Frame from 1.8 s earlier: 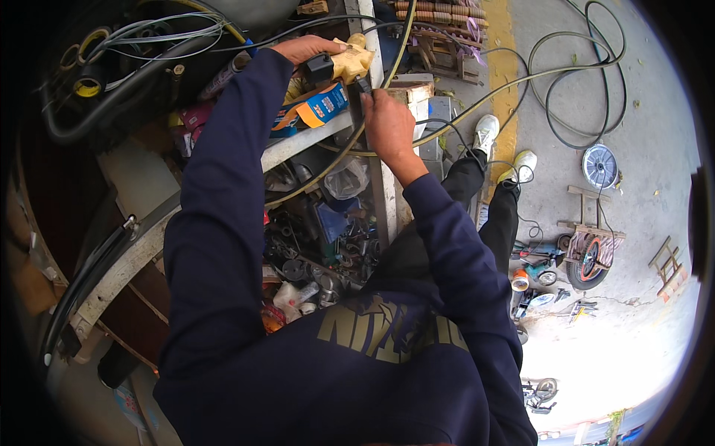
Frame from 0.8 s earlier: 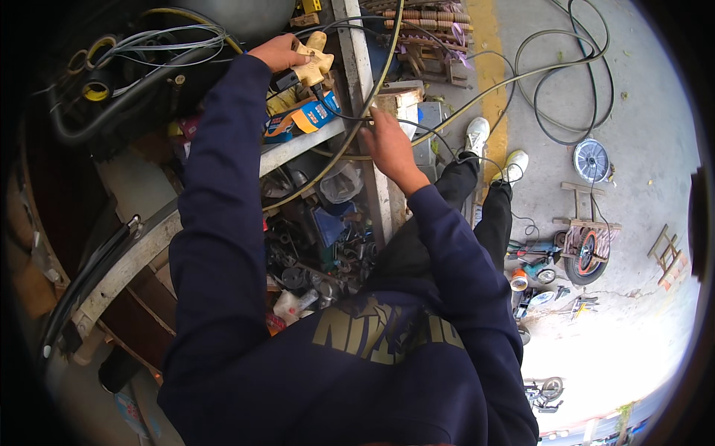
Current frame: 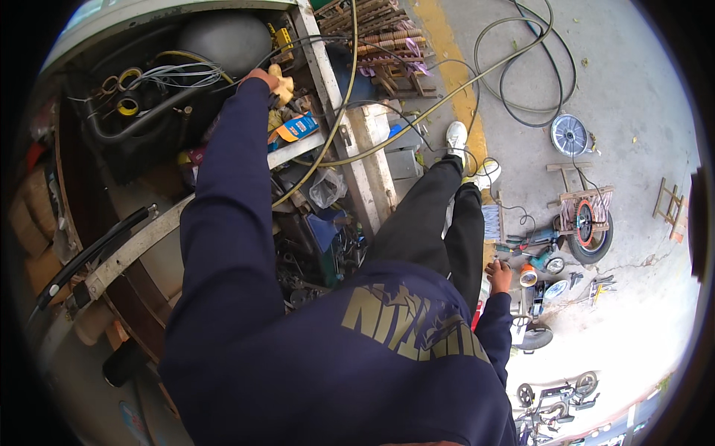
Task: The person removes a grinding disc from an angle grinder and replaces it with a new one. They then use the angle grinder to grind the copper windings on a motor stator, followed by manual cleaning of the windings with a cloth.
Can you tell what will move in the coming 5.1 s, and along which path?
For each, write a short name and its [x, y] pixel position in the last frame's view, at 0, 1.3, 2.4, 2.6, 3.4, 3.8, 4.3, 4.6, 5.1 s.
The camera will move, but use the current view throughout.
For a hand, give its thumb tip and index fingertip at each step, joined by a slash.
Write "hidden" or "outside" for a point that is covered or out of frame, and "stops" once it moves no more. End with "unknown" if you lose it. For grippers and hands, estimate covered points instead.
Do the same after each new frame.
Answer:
blue angle grinder: [537, 237] [537, 237] [537, 237] [537, 237] [537, 237] [546, 228] [542, 233] [543, 233] [555, 273]
small folding stool with blue-grey straps: [492, 221] [492, 221] [492, 221] [492, 221] [492, 221] [478, 230] [481, 217] [478, 216] hidden
left hand: [277, 81]/[263, 77] [371, 100]/[368, 83] [542, 127]/[546, 119] [552, 130]/[556, 123] [527, 215]/[534, 211] [475, 222]/[483, 215] [474, 224]/[468, 219] [476, 220]/[473, 216] [540, 270]/[548, 266]
right hand: [496, 259]/[494, 258] [462, 273]/[457, 270] [437, 250]/[433, 243] [446, 246]/[442, 240] [541, 250]/[539, 246] [538, 230]/[537, 236] [538, 225]/[542, 233] [536, 229]/[542, 233] [558, 261]/[559, 268]

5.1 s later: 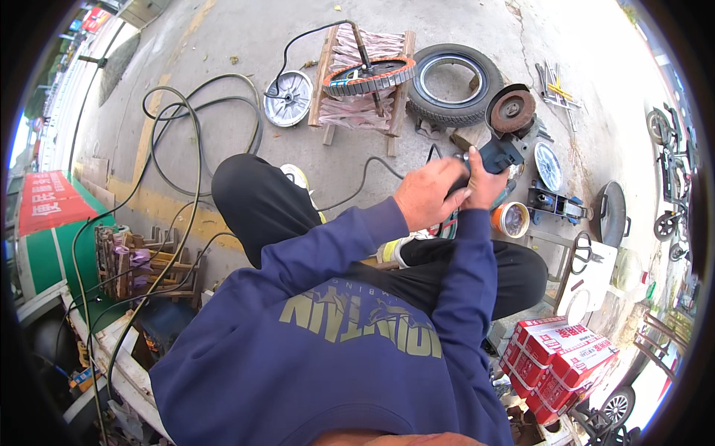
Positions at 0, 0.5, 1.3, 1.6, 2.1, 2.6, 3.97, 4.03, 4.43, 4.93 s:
blue angle grinder: [492, 158] [455, 201] [451, 197] [444, 196] [465, 186] [505, 146] [445, 132] [446, 132] [447, 126] [433, 120]
left hand: [466, 197]/[463, 175] [468, 190]/[474, 171] [451, 177]/[456, 181] [453, 171]/[459, 174] [460, 165]/[464, 163] [372, 92]/[368, 74] [369, 89]/[364, 70] [370, 86]/[363, 66] [372, 81]/[358, 61] [373, 78]/[361, 58]
right hand: [470, 149]/[491, 150] [445, 218]/[440, 185] [441, 194]/[432, 185] [443, 191]/[424, 180] [463, 178]/[462, 165] [497, 125]/[504, 124] [426, 123]/[436, 115] [426, 123]/[435, 115] [427, 119]/[438, 112] [412, 114]/[424, 108]

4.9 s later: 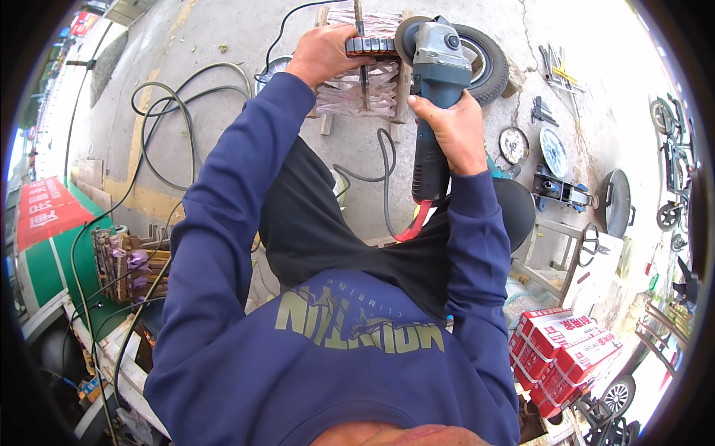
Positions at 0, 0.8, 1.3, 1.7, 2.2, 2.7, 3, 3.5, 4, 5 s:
blue angle grinder: [437, 105] [430, 102] [429, 102] [431, 104] [421, 104] [428, 105] [424, 104] [412, 104] stops
right hand: [413, 99]/[426, 91] [405, 97]/[423, 91] [404, 95]/[423, 89] [403, 97]/[425, 92] [394, 101]/[423, 91] [398, 98]/[425, 93] [392, 101]/[420, 93] [384, 100]/[415, 94] stops

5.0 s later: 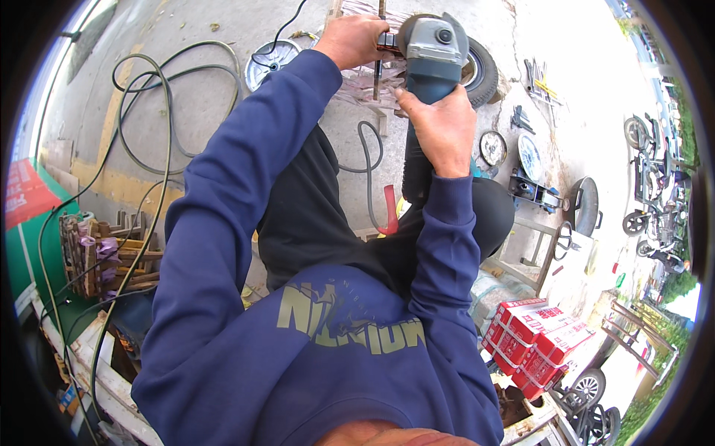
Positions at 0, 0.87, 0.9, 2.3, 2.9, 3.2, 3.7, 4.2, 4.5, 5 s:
blue angle grinder: [429, 100] [460, 118] [461, 119] [435, 106] [432, 103] [433, 103] [443, 107] [472, 133] [456, 119] [434, 103]
left hand: [391, 55]/[381, 34] [385, 55]/[374, 35] [384, 54]/[373, 35] [388, 51]/[377, 34] [387, 51]/[378, 33] [390, 54]/[379, 32] [382, 51]/[372, 33] [372, 53]/[363, 32] [365, 53]/[360, 32] [370, 57]/[360, 36]
right hand: [402, 94]/[433, 94] [443, 97]/[453, 94] [443, 98]/[452, 95] [408, 93]/[431, 91] [403, 91]/[430, 91] [407, 91]/[433, 92] [424, 92]/[440, 94] [463, 117]/[468, 113] [444, 108]/[448, 102] [420, 97]/[429, 93]

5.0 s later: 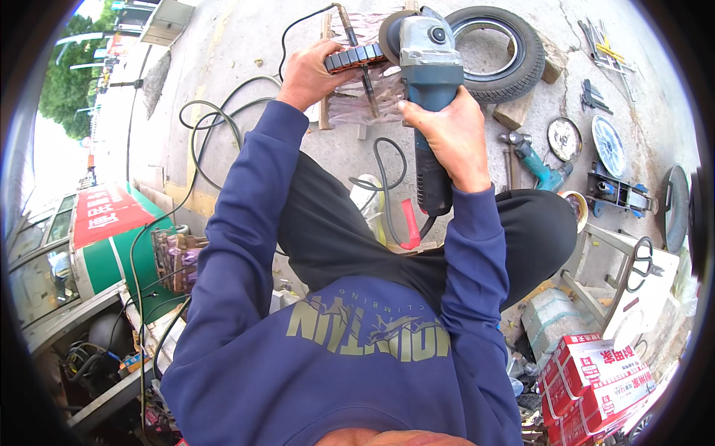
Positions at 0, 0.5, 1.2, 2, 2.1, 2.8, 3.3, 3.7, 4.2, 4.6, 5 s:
blue angle grinder: [431, 105] [439, 102] [437, 100] [434, 96] [437, 96] [435, 98] [432, 101] [440, 100] [452, 103] [445, 102] [442, 103]
left hand: [360, 71]/[343, 54] [360, 71]/[344, 53] [352, 70]/[341, 52] [350, 71]/[341, 51] [351, 71]/[341, 53] [358, 71]/[345, 54] [362, 69]/[347, 52] [361, 67]/[348, 50] [348, 72]/[338, 55] stops
right hand: [406, 104]/[426, 93] [409, 98]/[428, 88] [414, 94]/[432, 83] [413, 92]/[432, 85] [414, 93]/[434, 84] [407, 100]/[433, 89] [403, 100]/[435, 88] [414, 97]/[437, 84] [431, 92]/[443, 86] [422, 93]/[432, 85] [419, 95]/[431, 85]

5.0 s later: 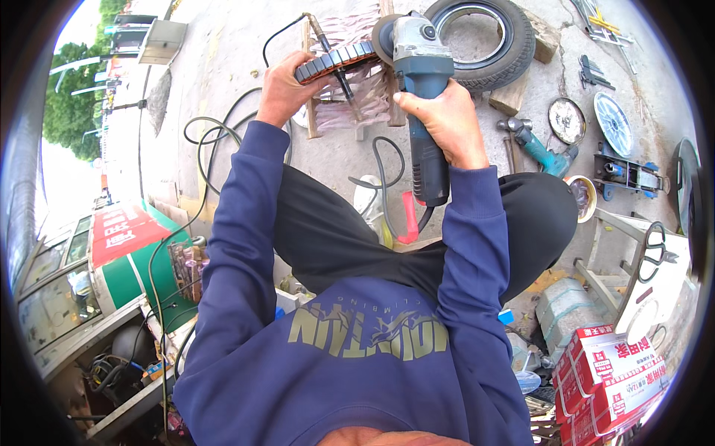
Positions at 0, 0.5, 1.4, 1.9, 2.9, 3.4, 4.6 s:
blue angle grinder: [425, 99] [418, 98] [410, 101] [450, 143] [448, 174] [447, 167] [444, 179]
motor stator with copper windings and axle: [335, 62] [340, 59] [339, 61] [346, 55] [346, 59] [344, 62] [339, 38]
left hand: [329, 78]/[316, 63] [334, 79]/[321, 62] [336, 77]/[322, 62] [339, 70]/[325, 57] [339, 74]/[324, 57] [332, 77]/[321, 61] [328, 40]/[309, 20]
right hand: [399, 95]/[412, 82] [393, 94]/[411, 80] [392, 95]/[408, 84] [444, 112]/[454, 106] [451, 162]/[449, 160] [447, 163]/[447, 157] [483, 113]/[495, 118]

